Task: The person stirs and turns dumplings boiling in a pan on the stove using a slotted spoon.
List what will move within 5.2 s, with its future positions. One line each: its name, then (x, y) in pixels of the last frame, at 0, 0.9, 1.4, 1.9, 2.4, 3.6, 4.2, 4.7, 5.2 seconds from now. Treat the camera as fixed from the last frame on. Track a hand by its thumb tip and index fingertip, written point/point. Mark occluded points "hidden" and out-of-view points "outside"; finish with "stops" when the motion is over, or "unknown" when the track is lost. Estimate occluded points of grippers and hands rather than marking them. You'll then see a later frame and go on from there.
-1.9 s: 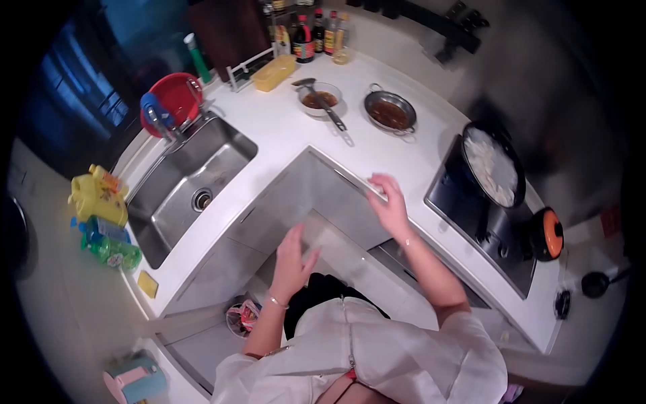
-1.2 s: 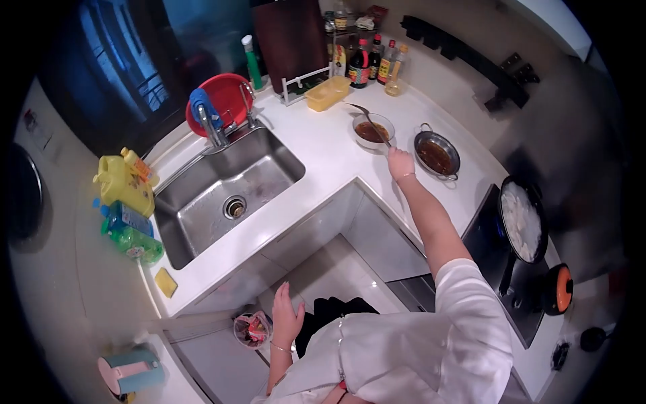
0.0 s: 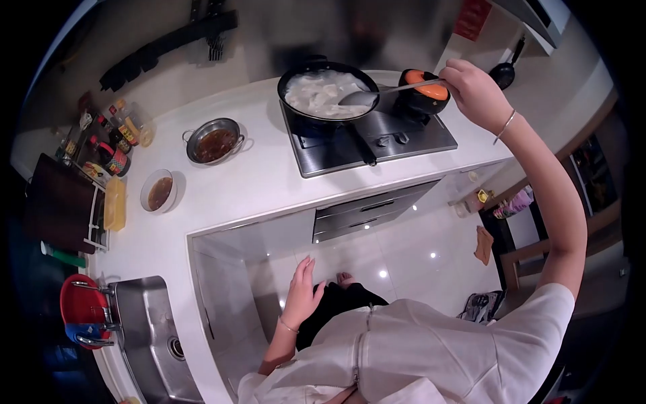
long-handled metal spatula: (392, 90) (388, 96) (385, 103) (376, 98) (359, 87) (380, 58) (405, 93) (396, 105) (385, 107)
right hand: (448, 84)/(449, 82) (406, 79)/(406, 78) (402, 103)/(397, 103) (392, 106)/(386, 104) (375, 94)/(369, 94) (391, 48)/(387, 45) (411, 85)/(408, 82) (397, 100)/(396, 98) (391, 116)/(389, 113)

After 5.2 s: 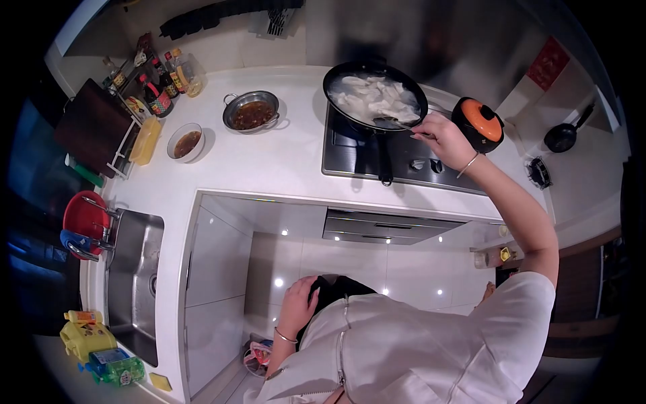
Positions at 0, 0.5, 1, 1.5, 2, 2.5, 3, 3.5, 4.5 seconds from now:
long-handled metal spatula: (401, 125) (401, 118) (392, 101) (390, 84) (431, 57) (443, 83) (440, 97) (429, 106) (401, 94)
left hand: (316, 292)/(315, 277) (314, 289)/(314, 278) (309, 295)/(308, 284) (304, 298)/(302, 287) (314, 292)/(313, 281) (320, 294)/(320, 283) unknown
right hand: (419, 138)/(418, 134) (412, 132)/(412, 127) (403, 114)/(401, 110) (399, 85)/(400, 82) (448, 29)/(455, 37) (463, 40)/(465, 51) (471, 74)/(468, 81) (462, 94)/(460, 101) (432, 91)/(431, 96)

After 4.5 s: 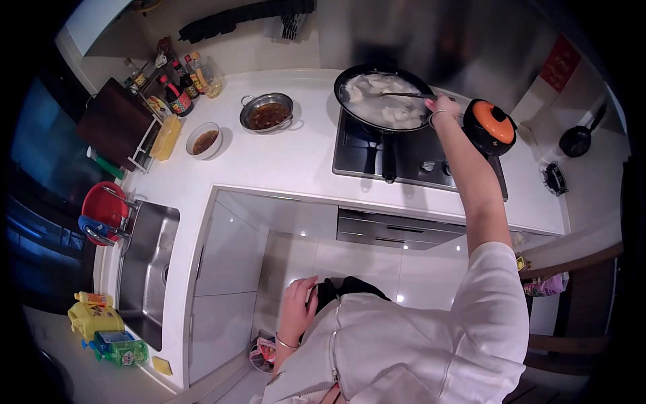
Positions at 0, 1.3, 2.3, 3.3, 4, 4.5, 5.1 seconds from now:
long-handled metal spatula: (409, 95) (460, 71) (470, 115) (441, 99) (427, 124) (425, 105) (452, 95)
left hand: (316, 292)/(315, 280) (322, 288)/(326, 277) (321, 304)/(320, 306) (311, 300)/(308, 308) (355, 292)/(352, 298) (345, 289)/(343, 296) (340, 278)/(343, 278)
right hand: (439, 91)/(439, 97) (502, 98)/(501, 88) (483, 139)/(486, 127) (466, 155)/(468, 145) (450, 174)/(449, 162) (454, 168)/(450, 155) (504, 159)/(504, 148)

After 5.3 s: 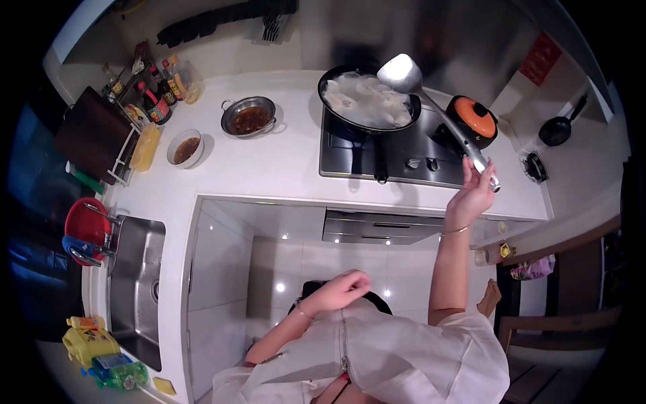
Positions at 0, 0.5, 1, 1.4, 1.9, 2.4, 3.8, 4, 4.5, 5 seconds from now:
long-handled metal spatula: (440, 112) (394, 99) (370, 98) (386, 96) (392, 99) (393, 87) (400, 96) (398, 89) (394, 81) (393, 90)
left hand: (367, 288)/(368, 284) (428, 339)/(434, 343) (420, 330)/(433, 328) (406, 319)/(421, 312) (329, 301)/(329, 296) (323, 306)/(321, 309) (320, 305)/(310, 310) stops
right hand: (493, 169)/(488, 159) (432, 117)/(428, 110) (394, 106)/(392, 101) (411, 101)/(410, 97) (428, 97)/(425, 96) (430, 81)/(427, 81) (443, 92)/(439, 94) (441, 86)/(437, 87) (429, 68)/(427, 73) (429, 81)/(427, 84)

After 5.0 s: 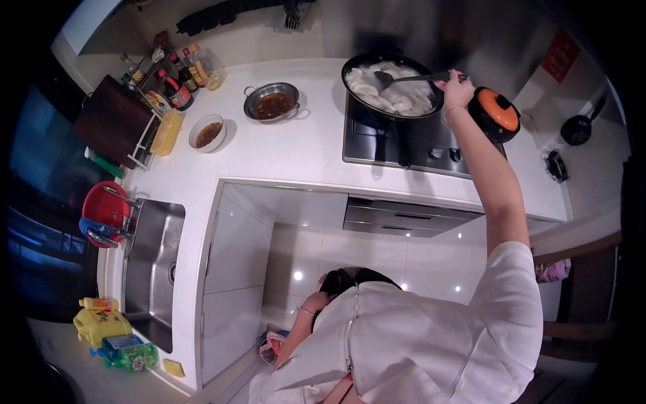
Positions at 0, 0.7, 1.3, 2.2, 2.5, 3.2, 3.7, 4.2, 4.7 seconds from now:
long-handled metal spatula: (417, 78) (416, 59) (388, 67) (375, 72) (376, 77) (393, 86) (407, 95) (425, 83) (429, 64)
right hand: (452, 69)/(450, 72) (446, 52)/(440, 49) (406, 79)/(395, 77) (396, 82)/(383, 81) (395, 88)/(385, 87) (412, 94)/(402, 96) (432, 106)/(422, 108) (457, 97)/(443, 92) (459, 43)/(454, 41)

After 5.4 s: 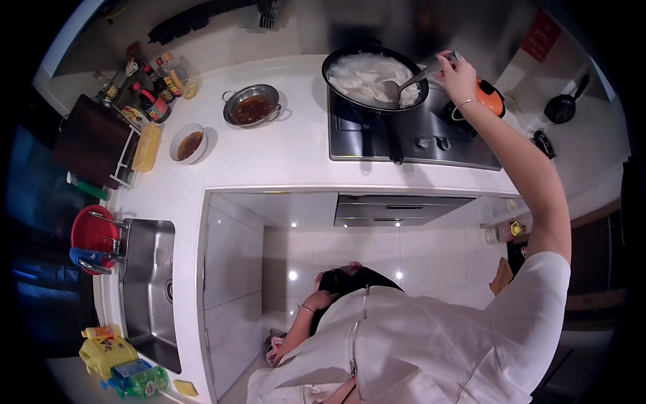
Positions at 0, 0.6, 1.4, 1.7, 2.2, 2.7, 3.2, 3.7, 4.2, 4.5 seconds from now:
long-handled metal spatula: (419, 77) (424, 87) (401, 78) (402, 76) (408, 71) (408, 63) (403, 65) (402, 58) (400, 64) (401, 69)
left hand: (339, 295)/(331, 300) (335, 296)/(340, 292) (338, 293)/(333, 298) (338, 292)/(331, 297) (341, 293)/(336, 294) (347, 292)/(348, 292) (346, 295)/(347, 292) (349, 294)/(349, 296) (346, 294)/(347, 293) (322, 302)/(321, 305)
right hand: (438, 56)/(438, 58) (462, 87)/(459, 85) (443, 76)/(443, 78) (445, 74)/(444, 76) (451, 66)/(449, 67) (451, 56)/(449, 57) (449, 48)/(445, 52) (432, 26)/(431, 36) (427, 45)/(425, 48) (441, 56)/(438, 57)

